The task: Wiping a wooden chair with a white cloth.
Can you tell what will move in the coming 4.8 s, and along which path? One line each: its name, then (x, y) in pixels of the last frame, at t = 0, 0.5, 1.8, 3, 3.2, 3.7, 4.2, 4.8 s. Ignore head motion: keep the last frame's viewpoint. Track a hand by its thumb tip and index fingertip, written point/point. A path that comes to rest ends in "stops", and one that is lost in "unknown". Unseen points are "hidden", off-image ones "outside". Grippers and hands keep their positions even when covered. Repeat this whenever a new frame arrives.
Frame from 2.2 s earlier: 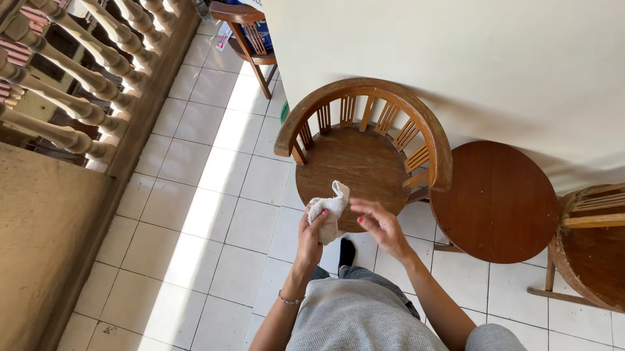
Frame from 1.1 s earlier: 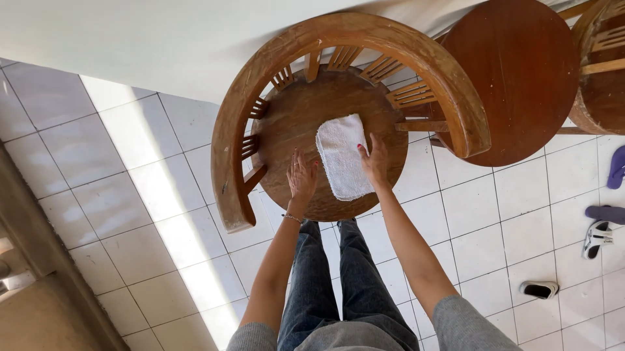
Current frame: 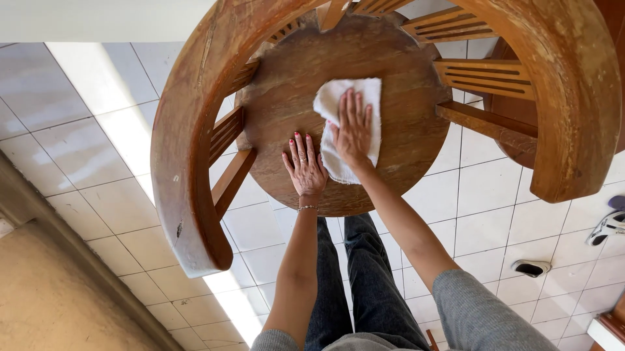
white cloth: (348, 127) (385, 125) (342, 94) (325, 96) (318, 92) (325, 93) (322, 112) (327, 121)
right hand: (326, 120)/(343, 92) (382, 97)/(409, 80) (326, 80)/(335, 51) (331, 71)/(338, 52) (292, 60)/(311, 32) (323, 77)/(326, 53) (313, 103)/(310, 92) (318, 115)/(314, 102)

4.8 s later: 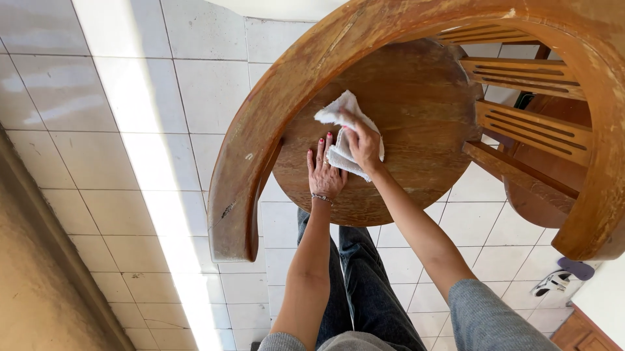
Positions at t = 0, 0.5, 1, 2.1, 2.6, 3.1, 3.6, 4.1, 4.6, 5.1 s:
white cloth: (351, 133) (338, 113) (340, 111) (350, 178) (339, 176) (349, 149) (344, 177) (329, 203) (345, 149) (370, 148)
left hand: (344, 163)/(336, 140) (343, 161)/(338, 145) (344, 164)/(338, 145) (296, 169)/(278, 166) (300, 169)/(288, 166) (293, 186)/(291, 180) (291, 187)/(286, 179) (300, 192)/(279, 177) (294, 195)/(280, 181) (310, 175)/(273, 169)
right hand: (343, 124)/(343, 111) (322, 113)/(314, 99) (326, 117)/(321, 99) (347, 182)/(338, 177) (325, 183)/(321, 168) (325, 150)/(334, 131) (348, 184)/(346, 175) (316, 209)/(310, 199) (324, 152)/(336, 132) (367, 150)/(374, 134)

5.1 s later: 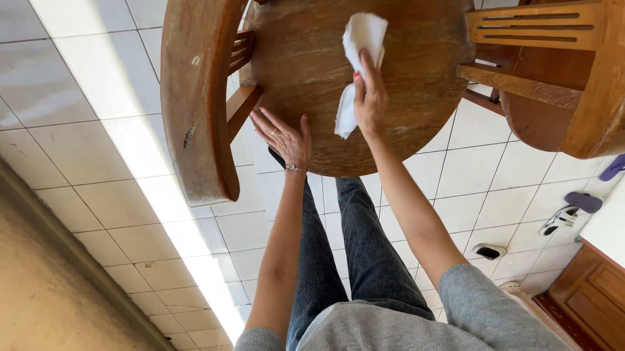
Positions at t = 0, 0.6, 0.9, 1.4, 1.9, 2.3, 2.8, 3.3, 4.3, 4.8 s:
white cloth: (360, 70) (342, 40) (331, 21) (333, 44) (295, 54) (297, 84) (300, 75) (291, 68) (306, 92) (302, 53)
left hand: (300, 114)/(258, 109) (336, 130)/(278, 95) (336, 130)/(276, 96) (336, 131)/(276, 97) (335, 129)/(275, 93) (336, 130)/(279, 97) (334, 130)/(279, 98) (334, 128)/(275, 98) (321, 119)/(289, 103) (336, 130)/(278, 96)
right hand: (357, 73)/(363, 52) (340, 39)/(344, 13) outside (331, 45)/(326, 7) (292, 14)/outside (309, 98)/(278, 72) (278, 69)/(269, 44) (254, 62)/(251, 42) (264, 98)/(257, 96) (300, 41)/(288, 18)

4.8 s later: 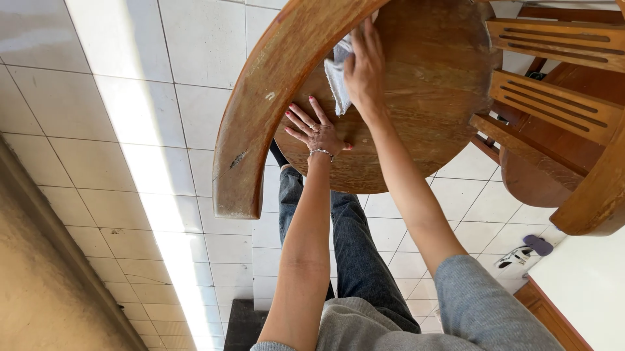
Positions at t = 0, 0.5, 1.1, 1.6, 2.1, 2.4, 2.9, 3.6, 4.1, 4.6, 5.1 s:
white cloth: (346, 64) (351, 81) (347, 56) (369, 58) (322, 112) (304, 157) (307, 150) (336, 146) (365, 124) (317, 202) (310, 197)
left hand: (355, 145)/(305, 98) (356, 145)/(306, 101) (357, 150)/(308, 102) (360, 148)/(311, 100) (315, 159)/(275, 155) (278, 171)/(272, 167) (272, 162)/(269, 157) (281, 159)/(272, 147) (291, 162)/(277, 148) (287, 166)/(284, 140) (279, 156)/(271, 136)
right hand: (346, 51)/(342, 27) (356, 91)/(349, 77) (320, 66)/(319, 50) (357, 23)/outside (301, 122)/(298, 103) (308, 164)/(298, 159) (285, 152)/(276, 141) (328, 157)/(324, 144) (349, 141)/(355, 125) (315, 210)/(305, 204) (309, 205)/(295, 200)

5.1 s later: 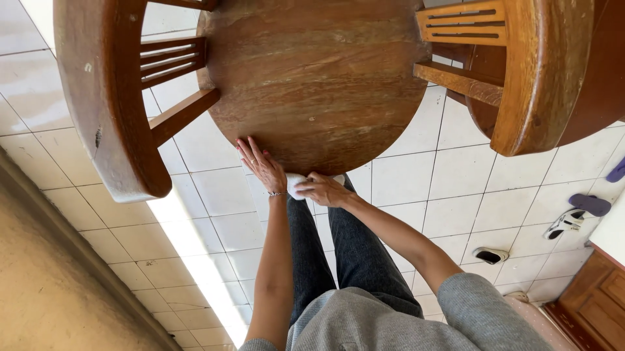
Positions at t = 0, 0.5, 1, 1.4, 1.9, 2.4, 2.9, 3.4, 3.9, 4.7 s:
white cloth: (308, 184) (278, 96) (287, 47) (346, 34) outside (299, 38) (291, 17) outside (327, 43) (327, 54)
left hand: (263, 152)/(249, 135) (266, 109)/(250, 90) (267, 47)/(251, 18) (275, 47)/(243, 19) (292, 61)/(241, 20) (294, 75)/(249, 14) (294, 90)/(251, 26) (293, 83)/(246, 25) stops
right hand: (309, 193)/(293, 190) (278, 111)/(270, 86) (286, 67)/(282, 42) (338, 36)/(342, 10) outside (296, 51)/(294, 19) outside (262, 7)/outside (319, 46)/(328, 15) (323, 54)/(333, 27)

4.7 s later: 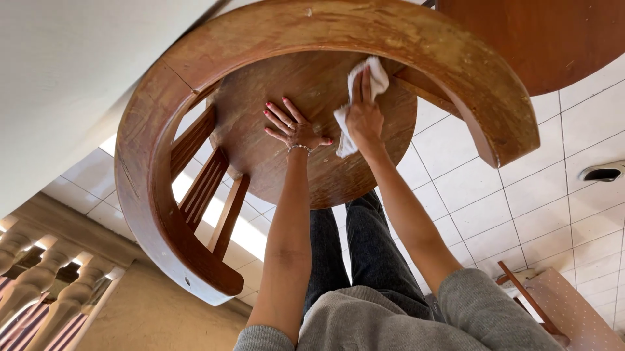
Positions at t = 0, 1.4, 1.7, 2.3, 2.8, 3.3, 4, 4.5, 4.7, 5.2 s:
white cloth: (360, 99) (368, 94) (361, 100) (318, 102) (417, 137) (354, 92) (384, 139) (411, 148) (389, 140) (339, 209)
left hand: (335, 139)/(279, 101) (339, 142)/(283, 103) (339, 142)/(282, 105) (323, 129)/(282, 109) (337, 144)/(282, 106) (339, 139)/(282, 103) (342, 143)/(293, 106) (332, 170)/(281, 152) (337, 190)/(295, 181) (317, 205)/(296, 198)
right hand: (357, 100)/(360, 72) (374, 76)/(394, 60) (369, 83)/(375, 86) (306, 119)/(299, 93) (412, 144)/(421, 128) (337, 80)/(344, 56) (363, 146)/(364, 127) (396, 166)/(395, 150) (379, 156)/(374, 135) (342, 218)/(333, 216)

